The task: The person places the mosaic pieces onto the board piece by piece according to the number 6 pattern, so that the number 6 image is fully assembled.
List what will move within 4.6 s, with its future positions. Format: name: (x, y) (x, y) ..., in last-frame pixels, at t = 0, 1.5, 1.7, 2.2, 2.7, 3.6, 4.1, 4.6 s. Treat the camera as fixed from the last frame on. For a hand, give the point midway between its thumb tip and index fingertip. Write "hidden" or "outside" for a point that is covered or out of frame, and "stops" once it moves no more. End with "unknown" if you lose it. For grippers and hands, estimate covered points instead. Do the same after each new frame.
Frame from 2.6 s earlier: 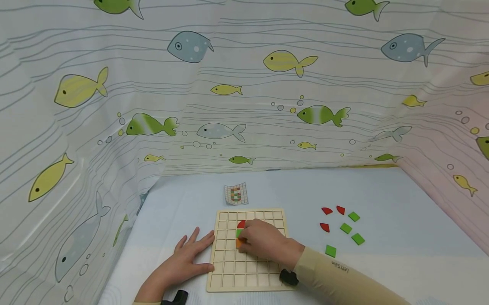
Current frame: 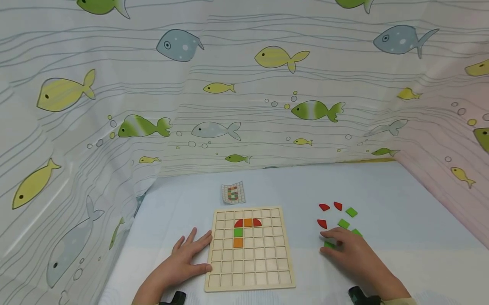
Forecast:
green square tile: (329, 246) (326, 246) (319, 247) (304, 245) (285, 240) (257, 238) (250, 241) (248, 242)
right hand: (317, 244) (318, 251) (313, 252) (298, 251) (280, 244) (251, 241) (243, 244) (241, 248)

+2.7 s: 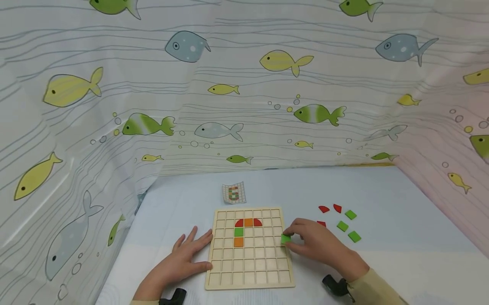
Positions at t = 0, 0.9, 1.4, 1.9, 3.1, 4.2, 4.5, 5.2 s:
green square tile: (286, 240) (258, 238) (251, 240) stops
right hand: (280, 244) (251, 240) (244, 244) (242, 247) (271, 231) (314, 210) (318, 214) (320, 215)

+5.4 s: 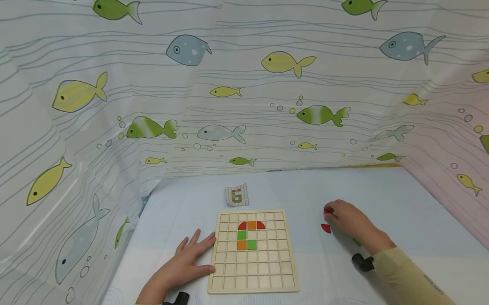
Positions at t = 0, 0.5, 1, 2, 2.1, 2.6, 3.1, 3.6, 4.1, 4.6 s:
red quarter-circle tile: (328, 210) (313, 214) (294, 223) (264, 239) (263, 240) (261, 244) stops
right hand: (323, 217) (308, 220) (288, 230) (259, 245) (257, 247) (255, 251) (255, 248) (279, 241) (299, 239) (324, 237)

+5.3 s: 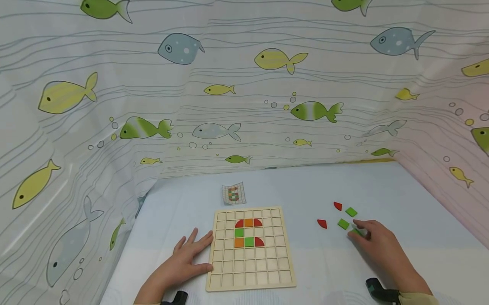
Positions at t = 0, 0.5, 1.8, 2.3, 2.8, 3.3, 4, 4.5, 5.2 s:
green square tile: (357, 233) (356, 233) (321, 236) (293, 241) (273, 247) (262, 251) stops
right hand: (349, 232) (351, 238) (315, 240) (287, 245) (266, 251) (254, 255) (252, 258) (261, 248) (288, 234)

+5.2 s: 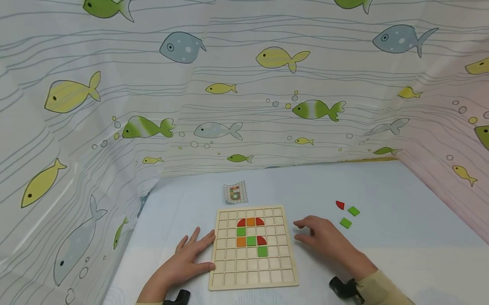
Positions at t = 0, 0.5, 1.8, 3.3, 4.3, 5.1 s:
red quarter-circle tile: hidden hidden (324, 227) (289, 251) (262, 264) (262, 264)
right hand: (291, 233) (307, 227) (319, 231) (282, 255) (256, 267) (257, 266)

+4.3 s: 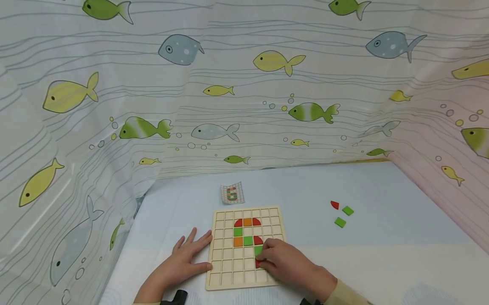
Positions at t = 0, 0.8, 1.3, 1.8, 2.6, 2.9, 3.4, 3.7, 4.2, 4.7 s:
green square tile: (340, 222) (340, 222) (340, 222) (340, 222) (340, 222) (340, 222) (339, 224) (336, 224) (318, 226) (293, 239)
right hand: (254, 266) (255, 265) (274, 250) (300, 234) (336, 223) (337, 224) (336, 229) (332, 229) (314, 230) (289, 243)

